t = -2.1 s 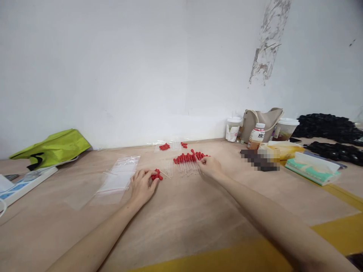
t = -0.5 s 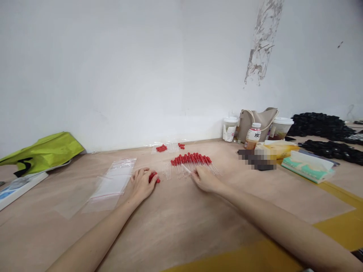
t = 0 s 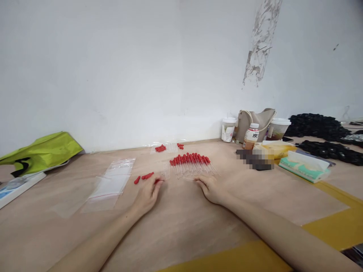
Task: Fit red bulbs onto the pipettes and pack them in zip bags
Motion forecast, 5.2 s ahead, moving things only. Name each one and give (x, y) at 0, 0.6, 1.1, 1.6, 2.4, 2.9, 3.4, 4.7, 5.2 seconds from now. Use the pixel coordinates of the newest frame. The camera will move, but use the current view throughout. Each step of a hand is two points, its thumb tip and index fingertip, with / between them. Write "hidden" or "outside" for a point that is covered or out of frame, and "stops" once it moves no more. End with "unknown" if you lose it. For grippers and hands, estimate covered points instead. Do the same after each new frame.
red rubber bulb: (159, 181) (170, 189) (171, 188) (171, 196) (171, 201) (169, 195) hidden hidden hidden
clear glass pipette: (192, 179) (183, 187) (183, 188) (183, 193) (183, 198) (183, 194) hidden hidden hidden
left hand: (161, 182)/(163, 182) (171, 189)/(172, 191) (172, 189)/(174, 189) (176, 196)/(178, 199) (178, 202)/(176, 204) (173, 198)/(174, 197) (171, 197)/(174, 191) (138, 178)/(139, 179) (143, 178)/(147, 175)
right hand: (198, 181)/(193, 181) (191, 188)/(189, 191) (189, 188)/(187, 191) (189, 191)/(188, 194) (186, 198)/(189, 204) (186, 194)/(185, 199) unknown

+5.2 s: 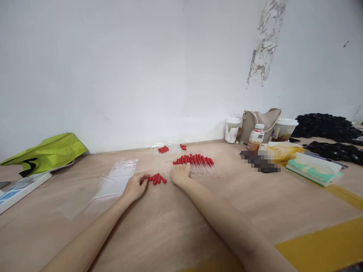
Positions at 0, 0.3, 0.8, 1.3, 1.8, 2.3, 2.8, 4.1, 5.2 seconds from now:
red rubber bulb: (142, 180) (139, 172) (175, 194) (174, 193) (175, 193) (173, 199) (173, 199) hidden hidden
clear glass pipette: (172, 171) (184, 170) (184, 189) (185, 190) (185, 191) (185, 196) (184, 198) hidden hidden
left hand: (146, 179)/(150, 176) (140, 172)/(142, 169) (179, 196)/(178, 195) (177, 194)/(176, 194) (177, 194)/(179, 195) (180, 199)/(180, 203) (180, 201)/(179, 204) (154, 177)/(155, 175) (151, 178)/(153, 173)
right hand: (175, 173)/(175, 174) (185, 170)/(185, 169) (193, 189)/(189, 191) (192, 191)/(189, 193) (192, 192)/(189, 195) (192, 195)/(191, 200) (189, 197)/(191, 202) (177, 167)/(180, 171) (170, 173)/(171, 174)

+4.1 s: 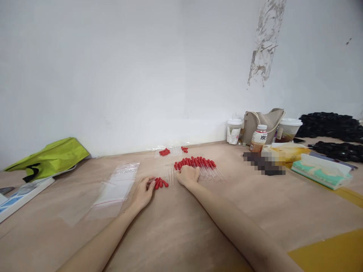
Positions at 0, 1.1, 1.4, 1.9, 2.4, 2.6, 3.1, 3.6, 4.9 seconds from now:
red rubber bulb: hidden (150, 183) (148, 176) (176, 194) (175, 195) (176, 194) (179, 202) (178, 204) (212, 163)
clear glass pipette: hidden hidden (187, 176) (190, 191) (188, 192) (188, 193) (189, 200) (188, 203) (217, 170)
left hand: (155, 181)/(156, 179) (152, 182)/(154, 177) (148, 178)/(149, 172) (180, 200)/(178, 201) (180, 197)/(179, 194) (181, 198)/(181, 195) (183, 203)/(185, 205) (184, 205)/(184, 211) (175, 198)/(175, 190)
right hand: (179, 170)/(181, 174) (171, 177)/(172, 178) (193, 181)/(189, 178) (200, 193)/(196, 194) (197, 194)/(193, 196) (196, 195)/(192, 196) (197, 199)/(195, 204) (193, 203)/(195, 209) (212, 165)/(213, 169)

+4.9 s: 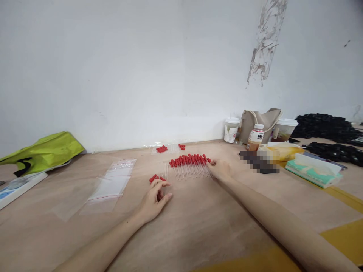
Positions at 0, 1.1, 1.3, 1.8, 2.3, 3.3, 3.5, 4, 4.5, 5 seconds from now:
red rubber bulb: (153, 178) (148, 178) (150, 177) (148, 173) (167, 184) (172, 190) (174, 195) (175, 199) (176, 192) (191, 160)
clear glass pipette: hidden hidden hidden (168, 171) (190, 179) (183, 190) (185, 193) (185, 196) (188, 195) hidden
left hand: (170, 194)/(171, 186) (154, 175)/(151, 181) (154, 175)/(151, 180) (150, 174)/(151, 174) (169, 184)/(173, 184) (176, 191)/(178, 193) (179, 195)/(180, 198) (181, 199)/(180, 200) (173, 191)/(174, 183) (157, 177)/(156, 179)
right hand: (209, 163)/(210, 167) (174, 170)/(174, 174) (168, 171)/(171, 172) (169, 168)/(172, 171) (198, 182)/(192, 180) (190, 190)/(184, 190) (191, 190)/(187, 192) (189, 195)/(191, 203) (192, 193)/(193, 198) (190, 162)/(192, 169)

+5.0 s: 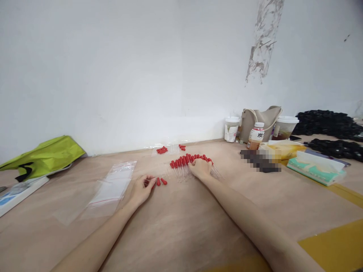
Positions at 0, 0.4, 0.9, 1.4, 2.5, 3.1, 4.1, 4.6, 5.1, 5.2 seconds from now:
red rubber bulb: (149, 181) (149, 181) (150, 179) (153, 175) (171, 189) (174, 193) (175, 183) (177, 163) hidden hidden
clear glass pipette: hidden hidden (170, 174) (189, 187) (183, 189) (185, 192) (186, 190) (179, 172) hidden hidden
left hand: (157, 179)/(157, 181) (158, 180)/(159, 181) (156, 180)/(156, 178) (154, 177)/(155, 176) (174, 191)/(175, 191) (177, 194)/(178, 196) (167, 185)/(166, 174) (151, 173)/(147, 183) (155, 171)/(154, 175) (157, 169)/(156, 173)
right hand: (191, 163)/(193, 170) (177, 170)/(179, 173) (171, 175)/(172, 177) (200, 186)/(203, 188) (189, 190)/(190, 191) (190, 191)/(191, 194) (192, 192)/(195, 196) (177, 168)/(180, 174) (171, 172)/(174, 175) (165, 178)/(168, 180)

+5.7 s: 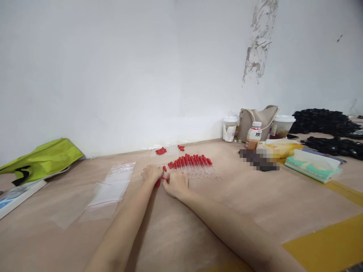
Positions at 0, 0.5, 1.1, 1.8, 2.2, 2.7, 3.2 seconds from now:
red rubber bulb: (167, 181) (190, 181) (191, 186) (188, 192) (188, 196) (193, 191) (192, 195)
clear glass pipette: (159, 172) (157, 156) (179, 190) (180, 194) (180, 197) (180, 193) (179, 198)
left hand: (160, 166)/(156, 169) (162, 158)/(162, 160) (172, 192)/(176, 192) (173, 196)/(178, 194) (173, 198)/(180, 195) (175, 197)/(176, 197) (175, 199)/(176, 202)
right hand: (166, 179)/(169, 180) (193, 182)/(191, 180) (191, 189)/(186, 188) (189, 194)/(184, 194) (188, 196)/(184, 197) (191, 194)/(189, 194) (188, 198)/(186, 198)

